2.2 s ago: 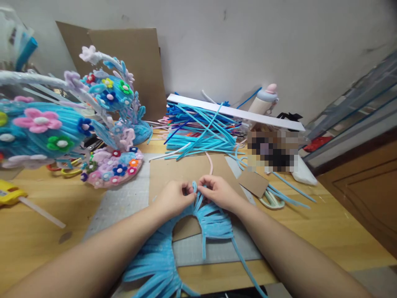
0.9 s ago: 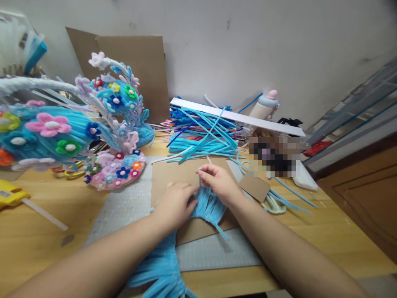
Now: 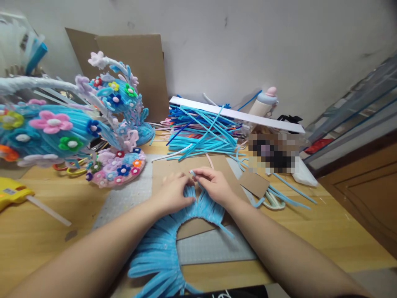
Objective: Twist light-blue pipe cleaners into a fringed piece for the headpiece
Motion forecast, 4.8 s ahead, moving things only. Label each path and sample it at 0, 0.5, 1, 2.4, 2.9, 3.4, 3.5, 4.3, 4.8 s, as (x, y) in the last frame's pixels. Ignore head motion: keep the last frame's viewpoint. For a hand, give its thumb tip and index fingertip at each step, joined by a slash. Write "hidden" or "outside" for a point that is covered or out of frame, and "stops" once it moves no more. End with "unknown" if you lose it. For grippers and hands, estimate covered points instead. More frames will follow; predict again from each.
left hand: (194, 198)/(193, 187) (188, 200)/(193, 193) (186, 194)/(186, 191) (189, 193)/(187, 185) (184, 193)/(185, 186) (188, 191)/(185, 188) (188, 191)/(186, 189) (191, 190)/(185, 193) (185, 189)/(184, 192)
right hand: (196, 177)/(191, 172) (197, 178)/(193, 176) (197, 184)/(191, 184) (190, 189)/(187, 184) (192, 188)/(191, 188) (195, 190)/(192, 191) (194, 190)/(192, 192) (191, 188)/(189, 187) (196, 190)/(194, 189)

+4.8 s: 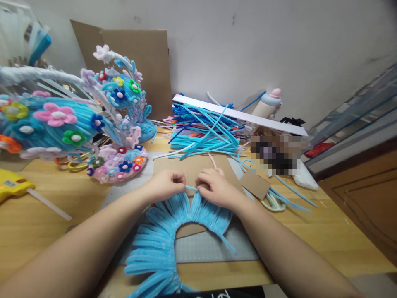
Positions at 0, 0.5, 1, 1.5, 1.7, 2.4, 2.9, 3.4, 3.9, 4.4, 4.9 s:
light-blue fringed pipe cleaner piece: (165, 228) (167, 227) (165, 228) (166, 228) (167, 229) (167, 234) (167, 232) (167, 232) (165, 226) (165, 225) (168, 220)
left hand: (186, 187)/(185, 190) (183, 192)/(185, 189) (189, 188)/(185, 186) (189, 188)/(188, 181) (189, 190)/(189, 184) (197, 197)/(190, 200) (195, 193)/(187, 201) (196, 193)/(187, 200) (190, 187)/(187, 194) (181, 188)/(183, 188) (181, 183)/(183, 183)
right hand: (198, 189)/(196, 187) (193, 186)/(187, 184) (193, 188)/(192, 187) (190, 188)/(188, 187) (190, 190)/(191, 189) (193, 187)/(193, 187) (194, 189)/(195, 188) (194, 187)/(196, 182) (194, 187)/(194, 190) (191, 187)/(185, 187) (195, 186)/(190, 187)

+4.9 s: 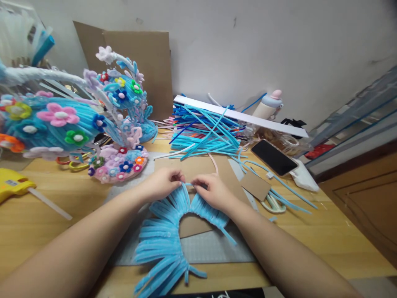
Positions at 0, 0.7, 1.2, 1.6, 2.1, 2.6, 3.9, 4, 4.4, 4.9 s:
left hand: (182, 183)/(184, 184) (188, 184)/(189, 186) (190, 183)/(188, 180) (183, 193)/(186, 190) (183, 193)/(189, 191) (180, 197)/(188, 196) (185, 178)/(184, 176) (186, 179)/(183, 179) (188, 186)/(190, 186) (187, 178)/(187, 178)
right hand: (196, 187)/(190, 188) (190, 189)/(187, 184) (192, 186)/(191, 187) (194, 184)/(190, 182) (195, 183)/(190, 179) (195, 185)/(192, 185) (196, 181)/(195, 180) (196, 181)/(195, 180) (195, 183)/(193, 182) (192, 183)/(191, 186)

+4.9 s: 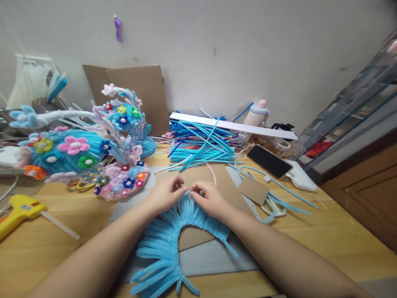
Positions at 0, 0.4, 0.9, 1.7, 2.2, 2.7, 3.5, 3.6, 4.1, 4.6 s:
left hand: (186, 189)/(186, 189) (186, 197)/(188, 197) (190, 198)/(188, 191) (191, 203)/(191, 196) (191, 201)/(190, 198) (193, 202)/(197, 199) (182, 202)/(180, 196) (183, 202)/(180, 197) (188, 203)/(185, 198) (183, 208)/(183, 205)
right hand: (191, 193)/(190, 196) (194, 192)/(193, 194) (192, 195)/(190, 196) (189, 196)/(188, 196) (190, 196)/(186, 197) (187, 198)/(181, 201) (189, 200)/(184, 200) (189, 200)/(184, 201) (189, 199)/(182, 198) (186, 199)/(184, 201)

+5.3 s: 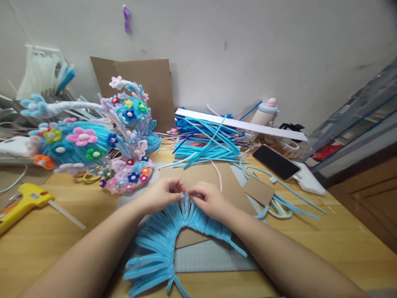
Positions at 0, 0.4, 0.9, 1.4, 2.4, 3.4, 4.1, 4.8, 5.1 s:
light-blue fringed pipe cleaner piece: (169, 227) (166, 229) (166, 233) (170, 222) (174, 219) (179, 216) stops
left hand: (187, 197)/(186, 194) (189, 196)/(187, 195) (188, 204)/(189, 197) (183, 198)/(188, 191) (182, 196)/(188, 186) (172, 207)/(172, 199) (173, 207)/(174, 199) stops
right hand: (193, 197)/(188, 198) (191, 198)/(188, 198) (190, 202)/(187, 203) (180, 194)/(176, 195) (181, 198)/(177, 199) (183, 193)/(180, 198) (183, 195)/(179, 199) stops

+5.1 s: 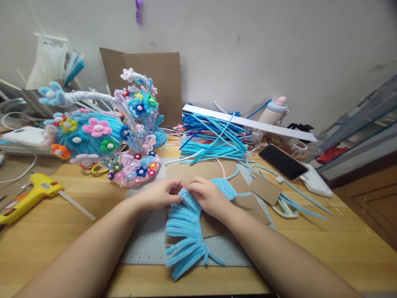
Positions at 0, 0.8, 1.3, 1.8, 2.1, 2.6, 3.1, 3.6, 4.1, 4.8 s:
left hand: (184, 200)/(184, 196) (180, 196)/(185, 195) (183, 197)/(188, 195) (182, 200)/(186, 197) (182, 206)/(188, 201) (189, 206)/(195, 202) (187, 204)/(192, 201) (188, 193)/(187, 194) (192, 190)/(187, 188) (187, 201)/(183, 198)
right hand: (191, 191)/(186, 195) (194, 188)/(189, 191) (195, 189)/(187, 192) (196, 189)/(191, 193) (197, 183)/(195, 184) (197, 185)/(193, 185) (199, 187)/(193, 190) (200, 186)/(193, 188) (192, 196)/(186, 192) (194, 193)/(188, 194)

